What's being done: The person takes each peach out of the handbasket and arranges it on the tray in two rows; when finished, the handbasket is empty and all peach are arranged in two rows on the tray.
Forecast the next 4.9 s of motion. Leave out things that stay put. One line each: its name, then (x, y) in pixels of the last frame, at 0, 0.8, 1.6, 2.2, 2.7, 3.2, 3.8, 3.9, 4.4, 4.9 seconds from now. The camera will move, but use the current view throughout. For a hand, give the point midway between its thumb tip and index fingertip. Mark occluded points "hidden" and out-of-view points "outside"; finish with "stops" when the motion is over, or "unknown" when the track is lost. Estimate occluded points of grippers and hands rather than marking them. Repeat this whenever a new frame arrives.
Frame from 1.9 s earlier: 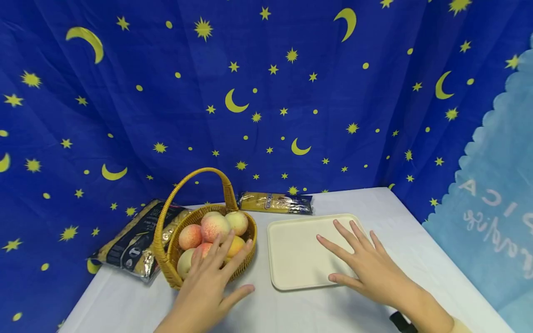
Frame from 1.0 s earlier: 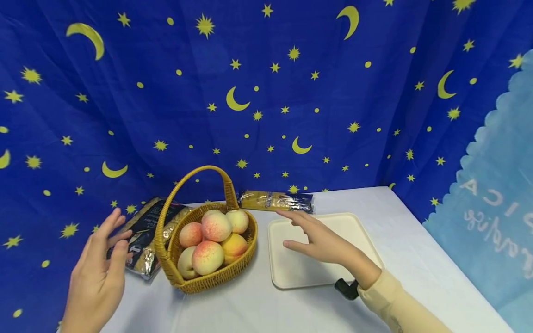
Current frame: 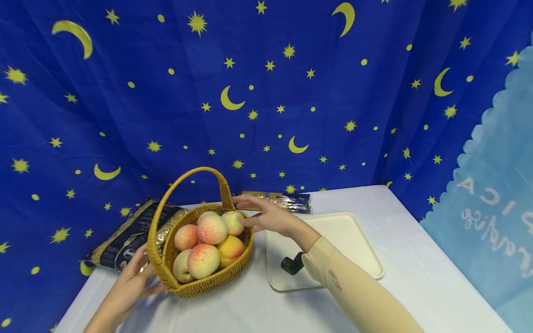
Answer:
pink and cream peach: (212, 228) (212, 228) (212, 229) (213, 230) (218, 222) (237, 213) (276, 215) (280, 219) (281, 227) (279, 230)
left hand: (154, 248) (162, 257) stops
right hand: (234, 210) (216, 219) (208, 228) (208, 229) (213, 221) (234, 211) (273, 215) (278, 217) (279, 226) (277, 228)

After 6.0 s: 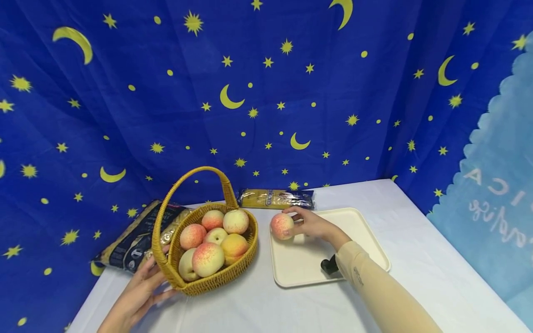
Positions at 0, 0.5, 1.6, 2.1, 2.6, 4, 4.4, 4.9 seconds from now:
right hand: (282, 224) (282, 224) (285, 218) (274, 204) (240, 213) (200, 256) (201, 258) (201, 261)

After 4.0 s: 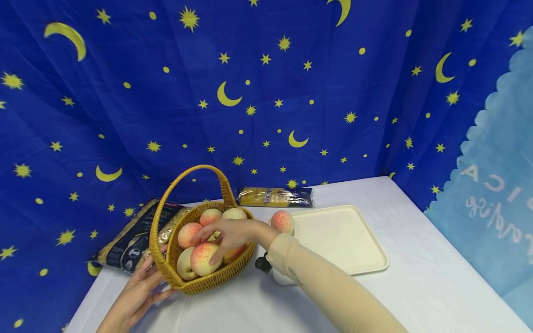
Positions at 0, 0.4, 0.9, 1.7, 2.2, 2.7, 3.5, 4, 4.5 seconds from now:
pink and cream peach: (206, 259) (206, 259) (206, 259) (210, 247) (226, 227) (255, 208) (300, 206) (310, 211) (312, 217)
right hand: (198, 255) (199, 257) (200, 260) (203, 249) (219, 225) (250, 207) (295, 205) (306, 211) (307, 216)

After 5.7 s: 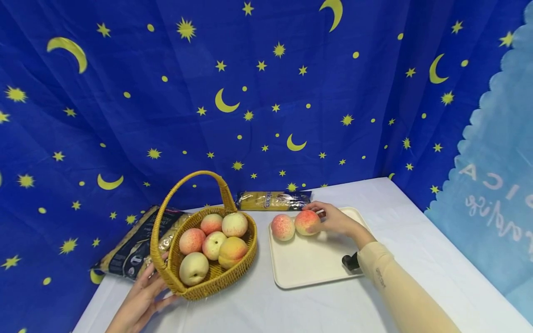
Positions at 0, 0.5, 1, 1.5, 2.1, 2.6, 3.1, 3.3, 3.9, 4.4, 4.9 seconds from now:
right hand: (304, 220) (304, 223) (304, 221) (303, 211) (276, 202) (253, 209) (241, 214) (236, 215) (228, 219) (227, 222) (230, 225)

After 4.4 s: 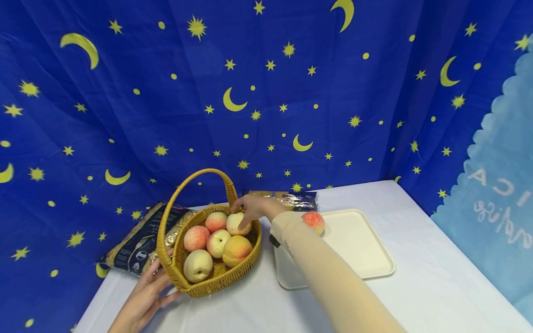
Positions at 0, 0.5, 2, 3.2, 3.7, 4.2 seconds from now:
pink and cream peach: (238, 224) (238, 224) (240, 218) (283, 186) (315, 186) (339, 199)
right hand: (232, 221) (235, 224) (237, 219) (281, 185) (311, 184) (337, 198)

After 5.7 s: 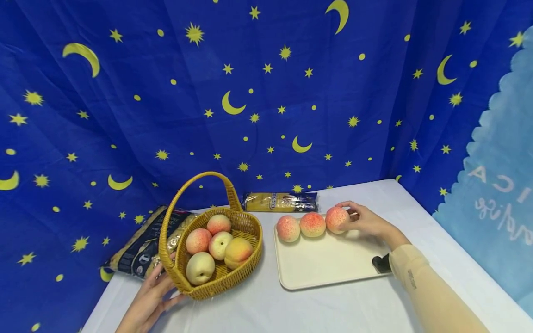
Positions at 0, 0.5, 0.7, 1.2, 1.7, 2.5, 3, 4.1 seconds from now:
right hand: (335, 218) (336, 218) (336, 217) (337, 208) (323, 190) (261, 207) (238, 225) (222, 246)

